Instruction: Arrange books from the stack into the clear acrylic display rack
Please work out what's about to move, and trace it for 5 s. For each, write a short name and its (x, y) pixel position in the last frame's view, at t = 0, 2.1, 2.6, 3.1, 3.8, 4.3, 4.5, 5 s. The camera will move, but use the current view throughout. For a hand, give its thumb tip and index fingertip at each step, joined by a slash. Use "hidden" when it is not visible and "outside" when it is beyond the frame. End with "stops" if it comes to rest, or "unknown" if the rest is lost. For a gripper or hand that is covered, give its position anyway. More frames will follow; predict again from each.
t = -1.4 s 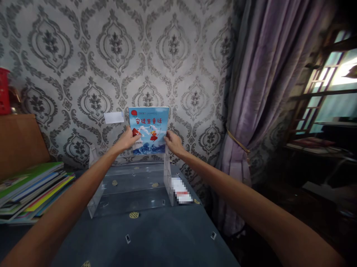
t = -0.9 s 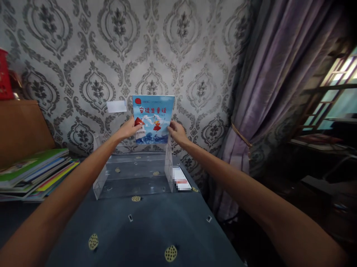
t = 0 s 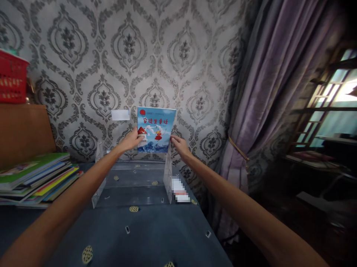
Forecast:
left hand: (143, 137)/(140, 133) (142, 124)/(143, 132) (141, 125)/(141, 129) (142, 123)/(138, 127) (142, 118)/(143, 125) stops
right hand: (171, 139)/(166, 137) (168, 127)/(164, 133) (169, 127)/(165, 132) (172, 124)/(171, 128) (173, 124)/(169, 126) (171, 127)/(169, 126) stops

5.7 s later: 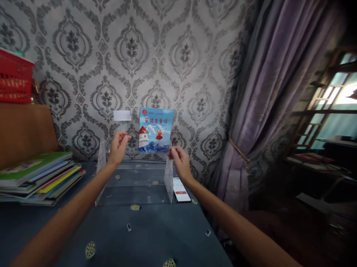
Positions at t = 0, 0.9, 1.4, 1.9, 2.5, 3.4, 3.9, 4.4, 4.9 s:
green Journey to the West book: (35, 165) (28, 164) (27, 166) (24, 167) (25, 170) (32, 180) (49, 191) (48, 209) (57, 255)
left hand: (128, 135)/(127, 135) (39, 170)/(28, 168) (27, 177)/(26, 166) (23, 177)/(31, 170) (7, 185)/(10, 173) (41, 195)/(53, 181) (49, 213)/(63, 198) (40, 236)/(62, 216) outside/(78, 244)
right hand: (172, 148)/(169, 152) (117, 236)/(115, 250) (115, 237)/(116, 252) (115, 238)/(115, 251) (115, 239)/(116, 252) (115, 239)/(117, 254) (115, 240)/(116, 255) stops

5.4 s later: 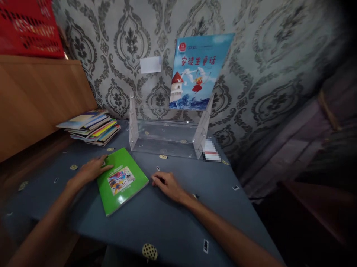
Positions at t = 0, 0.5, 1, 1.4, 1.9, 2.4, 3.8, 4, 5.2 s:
green Journey to the West book: (120, 179) (138, 182) (163, 181) (162, 181) (159, 182) (160, 183) stops
left hand: (112, 165)/(108, 157) (121, 175)/(114, 169) (145, 175)/(141, 171) (158, 170)/(159, 168) (157, 170)/(161, 169) (157, 170)/(162, 166) (142, 164)/(147, 162) (142, 164)/(147, 162) (136, 152)/(141, 153)
right hand: (153, 177)/(153, 185) (167, 175)/(163, 175) (189, 173)/(186, 170) (187, 176)/(187, 173) (166, 178)/(168, 168) (162, 178)/(164, 163) (180, 170)/(174, 165) (180, 170)/(175, 165) (143, 167)/(137, 161)

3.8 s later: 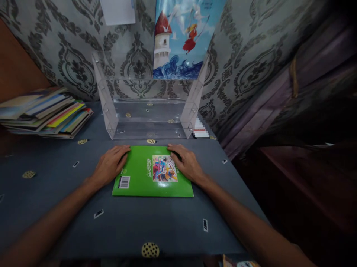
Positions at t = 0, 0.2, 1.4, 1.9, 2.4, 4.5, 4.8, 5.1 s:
green Journey to the West book: (152, 171) (152, 170) (153, 173) (152, 170) (150, 170) (154, 174) (158, 179) (157, 180)
left hand: (127, 155)/(132, 150) (126, 155)/(132, 150) (116, 142)/(123, 141) (121, 149)/(124, 143) (124, 151)/(127, 145) (138, 162)/(132, 168) (135, 163)/(125, 174) (133, 152)/(135, 146)
right hand: (172, 154)/(165, 149) (171, 154)/(165, 149) (128, 159)/(119, 153) (155, 155)/(149, 148) (170, 169)/(163, 159) (180, 151)/(166, 158) (170, 161)/(166, 160) (177, 153)/(176, 150)

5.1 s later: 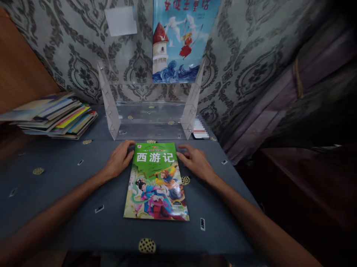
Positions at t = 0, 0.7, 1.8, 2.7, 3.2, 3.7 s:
left hand: (133, 151)/(136, 146) (133, 155)/(134, 141) (162, 157)/(167, 152) (170, 172)/(177, 166) (172, 216)/(191, 221) (151, 159)/(155, 156)
right hand: (176, 153)/(175, 150) (135, 161)/(129, 152) (171, 154)/(162, 144) (174, 147)/(167, 145) (174, 150)/(168, 147) outside/(111, 244)

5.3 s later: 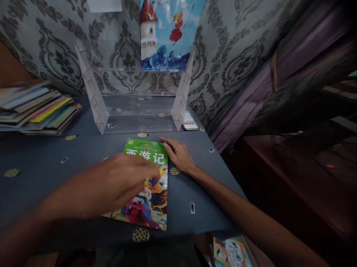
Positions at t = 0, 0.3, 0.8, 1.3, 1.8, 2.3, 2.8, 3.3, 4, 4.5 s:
green Journey to the West book: (142, 180) (134, 190) (125, 190) (119, 189) (119, 189) (119, 189) (119, 189) (122, 189) (121, 184) (123, 183)
right hand: (163, 144)/(157, 140) (164, 142)/(158, 147) (161, 143)/(155, 151) (162, 145)/(156, 153) (166, 148)/(159, 155) (167, 149)/(159, 155) (175, 148)/(164, 153) (165, 159)/(164, 170) (150, 146)/(147, 153) (150, 148)/(146, 150)

